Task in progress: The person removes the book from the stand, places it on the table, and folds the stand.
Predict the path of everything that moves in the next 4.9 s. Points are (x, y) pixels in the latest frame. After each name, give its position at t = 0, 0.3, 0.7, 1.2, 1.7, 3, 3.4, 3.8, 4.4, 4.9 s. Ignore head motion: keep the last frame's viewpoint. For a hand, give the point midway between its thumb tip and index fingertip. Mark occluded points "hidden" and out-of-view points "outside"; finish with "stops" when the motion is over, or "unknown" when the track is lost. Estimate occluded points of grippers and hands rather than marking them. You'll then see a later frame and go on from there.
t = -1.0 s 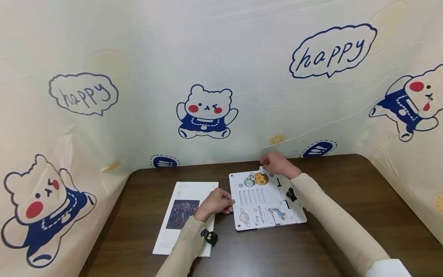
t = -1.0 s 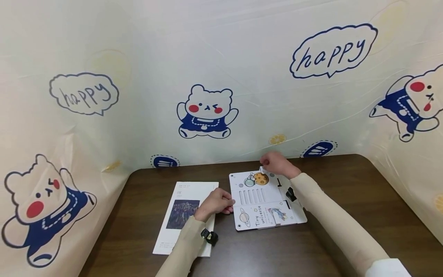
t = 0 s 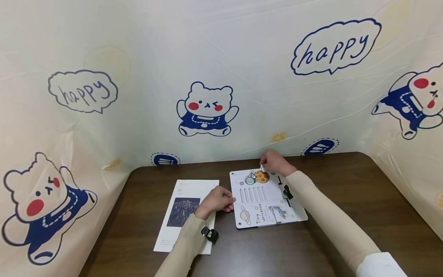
right hand: (256, 165) (256, 166) (257, 167) (257, 167) (257, 167) (279, 187) (283, 198) (285, 201) (285, 202) (282, 204)

